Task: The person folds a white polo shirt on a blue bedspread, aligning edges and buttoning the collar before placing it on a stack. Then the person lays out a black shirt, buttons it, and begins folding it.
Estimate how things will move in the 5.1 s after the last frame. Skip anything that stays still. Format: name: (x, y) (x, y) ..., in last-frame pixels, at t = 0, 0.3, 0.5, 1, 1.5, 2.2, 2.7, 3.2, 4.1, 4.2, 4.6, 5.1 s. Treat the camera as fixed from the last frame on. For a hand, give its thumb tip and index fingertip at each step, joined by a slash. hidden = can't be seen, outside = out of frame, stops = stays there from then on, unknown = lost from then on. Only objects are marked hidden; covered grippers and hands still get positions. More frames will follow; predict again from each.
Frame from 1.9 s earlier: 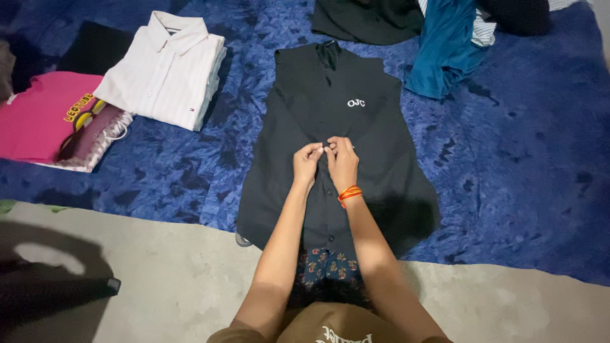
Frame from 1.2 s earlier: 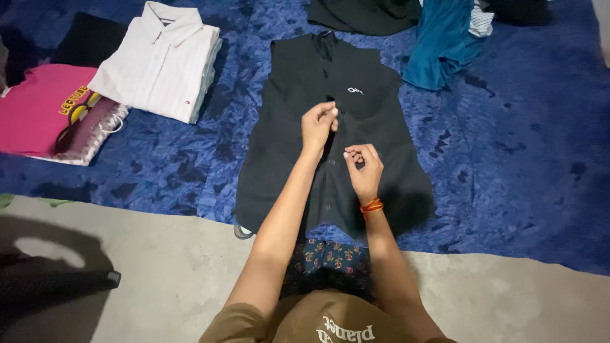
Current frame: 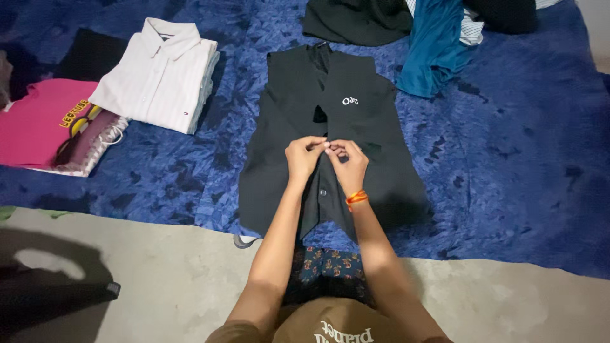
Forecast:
left hand: (325, 143)/(321, 137) (317, 147)/(316, 140) (317, 149)/(315, 143) (318, 150)/(312, 150) (320, 150)/(310, 155) (318, 150)/(316, 140) (318, 147)/(317, 148) (320, 151)/(320, 149) (321, 154)/(321, 143) (321, 155)/(319, 140) (317, 154)/(315, 146) (317, 153)/(315, 148)
right hand: (328, 149)/(332, 143) (321, 149)/(325, 146) (320, 152)/(326, 150) (327, 153)/(328, 150) (324, 153)/(328, 153) (328, 151)/(335, 148) (325, 153)/(331, 150) (327, 154)/(335, 153) (327, 153)/(336, 143) (326, 152)/(335, 137) (323, 154)/(319, 140) (325, 156)/(324, 146)

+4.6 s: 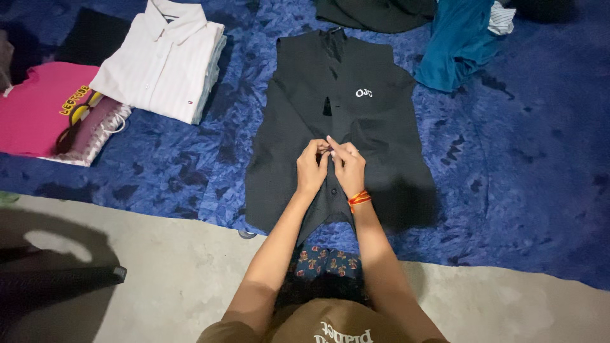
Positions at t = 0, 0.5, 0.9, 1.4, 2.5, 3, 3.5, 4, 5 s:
left hand: (327, 151)/(325, 143) (327, 149)/(325, 144) (328, 150)/(323, 149) (330, 150)/(318, 155) (340, 187)/(333, 182) (329, 177)/(329, 172) (332, 180)/(328, 170) (333, 180)/(328, 176) (329, 177)/(331, 172)
right hand: (333, 151)/(330, 137) (336, 154)/(335, 144) (335, 152)/(338, 146) (339, 150)/(343, 147) (351, 147)/(357, 137) (336, 181)/(338, 178) (337, 180)/(340, 173) (340, 180)/(344, 179) (339, 180)/(340, 176)

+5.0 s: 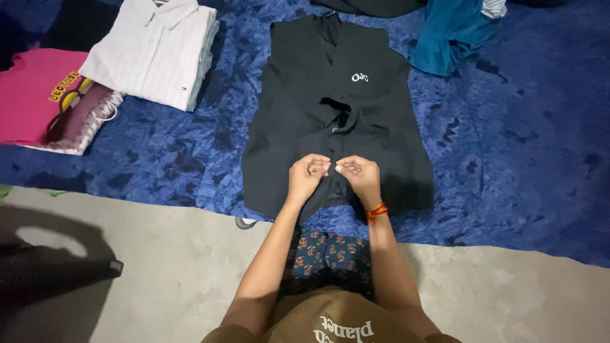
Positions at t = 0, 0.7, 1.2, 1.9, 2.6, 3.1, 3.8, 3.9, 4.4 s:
black sleeveless vest with white logo: (337, 117) (338, 116) (337, 116) (337, 116) (339, 117) (352, 117) (353, 148) (347, 154) (271, 193)
left hand: (327, 165)/(329, 161) (332, 170)/(331, 161) (334, 171)/(331, 162) (336, 172)/(331, 164) (282, 154)/(277, 144) (314, 163)/(303, 149) (297, 124)/(312, 125) (287, 121)/(297, 117) (241, 216)/(245, 184)
right hand: (337, 168)/(337, 164) (340, 167)/(339, 162) (340, 169)/(339, 164) (338, 169)/(338, 165) (402, 152)/(400, 147) (346, 170)/(359, 140) (346, 197)/(336, 176) (340, 235)/(330, 193) (471, 176)/(483, 162)

